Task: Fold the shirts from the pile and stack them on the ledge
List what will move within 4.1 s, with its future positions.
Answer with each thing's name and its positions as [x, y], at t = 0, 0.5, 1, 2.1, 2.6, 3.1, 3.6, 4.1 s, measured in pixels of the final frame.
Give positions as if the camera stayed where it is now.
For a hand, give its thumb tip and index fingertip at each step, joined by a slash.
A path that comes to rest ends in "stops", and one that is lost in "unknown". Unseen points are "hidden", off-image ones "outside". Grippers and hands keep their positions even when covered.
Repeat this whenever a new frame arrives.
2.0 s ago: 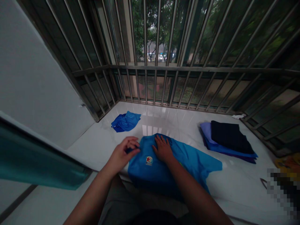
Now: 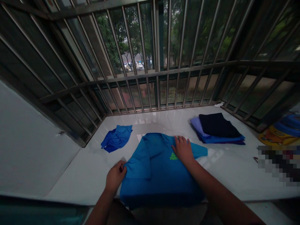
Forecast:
light blue T-shirt: [162, 171] [168, 166] [170, 162] [168, 167] [165, 170] [166, 172] [168, 167] [161, 167]
left hand: [125, 166]/[127, 166] [126, 163]/[126, 162] [126, 163]/[126, 163] [148, 177]/[146, 171] [143, 172]/[140, 176] [146, 141]/[149, 139] [170, 137]/[171, 136] [170, 136]/[167, 136]
right hand: [172, 144]/[173, 138] [178, 132]/[180, 131] [147, 164]/[151, 161] [170, 187]/[169, 169] [180, 177]/[177, 171] [197, 146]/[200, 138] [206, 142]/[204, 144] [192, 182]/[190, 181]

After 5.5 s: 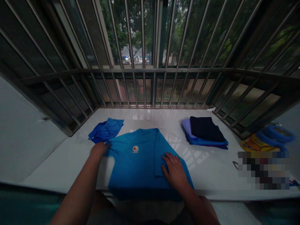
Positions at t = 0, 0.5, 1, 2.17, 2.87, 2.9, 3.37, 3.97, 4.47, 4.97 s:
light blue T-shirt: [145, 164] [149, 164] [149, 167] [145, 167] [151, 165] [151, 165] [148, 167] [149, 162] [149, 169] [149, 173]
left hand: [111, 142]/[106, 143] [121, 169]/[122, 157] [117, 162]/[120, 157] [117, 162]/[119, 161] [115, 162]/[119, 162] [115, 162]/[119, 162] [124, 144]/[124, 147] [141, 124]/[140, 125] [129, 178]/[134, 176] [130, 150]/[132, 147]

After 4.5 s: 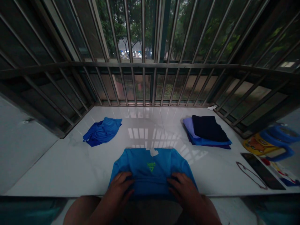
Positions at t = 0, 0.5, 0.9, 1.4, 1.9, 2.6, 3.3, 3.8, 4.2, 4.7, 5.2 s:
light blue T-shirt: [151, 173] [151, 176] [151, 172] [155, 161] [155, 162] [154, 166] [151, 166] [153, 163] [154, 165] [153, 166] [155, 164]
left hand: [130, 184]/[135, 181] [130, 152]/[131, 149] [131, 144]/[130, 142] [128, 149]/[132, 147] [126, 188]/[127, 174] [129, 173]/[129, 166] [130, 179]/[130, 177] [127, 171]/[129, 168] [124, 179]/[126, 173] [122, 185]/[123, 177] [129, 181]/[131, 175]
right hand: [172, 185]/[168, 180] [172, 153]/[169, 150] [172, 143]/[170, 141] [182, 150]/[178, 148] [188, 173]/[193, 167] [185, 171]/[179, 164] [180, 170]/[175, 166] [183, 170]/[179, 168] [187, 175]/[183, 171] [185, 170]/[187, 171] [146, 173]/[145, 165]

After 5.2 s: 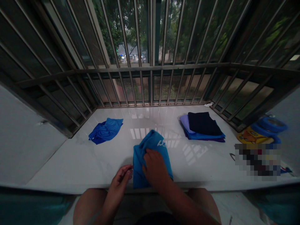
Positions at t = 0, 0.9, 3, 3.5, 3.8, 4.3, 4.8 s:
light blue T-shirt: [152, 156] [157, 166] [206, 112] [201, 120] [201, 122] stops
royal blue marathon T-shirt: [106, 131] [106, 131] [106, 131] [106, 131] [106, 131] [140, 144] [151, 192]
left hand: [129, 171]/[132, 167] [124, 170]/[125, 167] [125, 169]/[126, 167] [126, 169]/[127, 167] [109, 143]/[106, 137] [137, 160]/[140, 156] [129, 189]/[133, 183]
right hand: [145, 164]/[144, 158] [161, 184]/[154, 178] [213, 108]/[215, 108] [212, 122]/[214, 121] [197, 161]/[198, 160] [175, 182]/[171, 167] [171, 184]/[165, 186]

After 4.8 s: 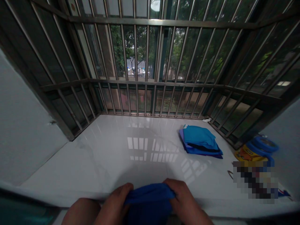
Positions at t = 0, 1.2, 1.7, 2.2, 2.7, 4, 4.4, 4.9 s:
royal blue marathon T-shirt: [149, 202] [129, 172] [135, 171] [151, 169] [150, 168] stops
left hand: [125, 200]/[130, 193] [119, 161]/[122, 154] [149, 157]/[148, 148] [143, 150]/[142, 145] [116, 147]/[111, 149] [117, 165]/[122, 166] [118, 164]/[123, 166] [118, 166]/[124, 163]
right hand: [169, 196]/[163, 198] [154, 181]/[150, 172] [167, 149]/[163, 146] [160, 156]/[161, 148] [161, 156]/[164, 148] [162, 154]/[163, 148] [136, 144]/[139, 142] [128, 138]/[128, 136]

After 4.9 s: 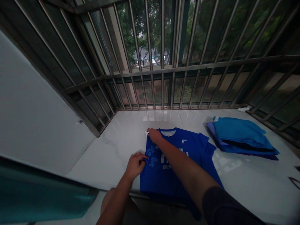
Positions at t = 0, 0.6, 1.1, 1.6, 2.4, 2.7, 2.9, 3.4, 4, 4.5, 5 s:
royal blue marathon T-shirt: [177, 164] [178, 165] [178, 168] [177, 167] [171, 167] stops
left hand: [142, 162]/[148, 159] [147, 158]/[147, 161] [146, 157]/[146, 159] [157, 158]/[156, 148] [151, 161]/[150, 151] [151, 161]/[150, 150] [151, 161]/[150, 150] [149, 147]/[148, 142] [144, 139]/[141, 142] [144, 140]/[144, 138] [144, 138]/[143, 140]
right hand: [148, 134]/[148, 131] [158, 165]/[158, 151] [221, 164]/[226, 161] [204, 181]/[203, 166] [193, 156]/[189, 156] [201, 164]/[194, 159] [205, 165]/[196, 157] [184, 146]/[184, 141] [181, 135]/[183, 133] [185, 160]/[186, 161] [179, 136]/[181, 135]

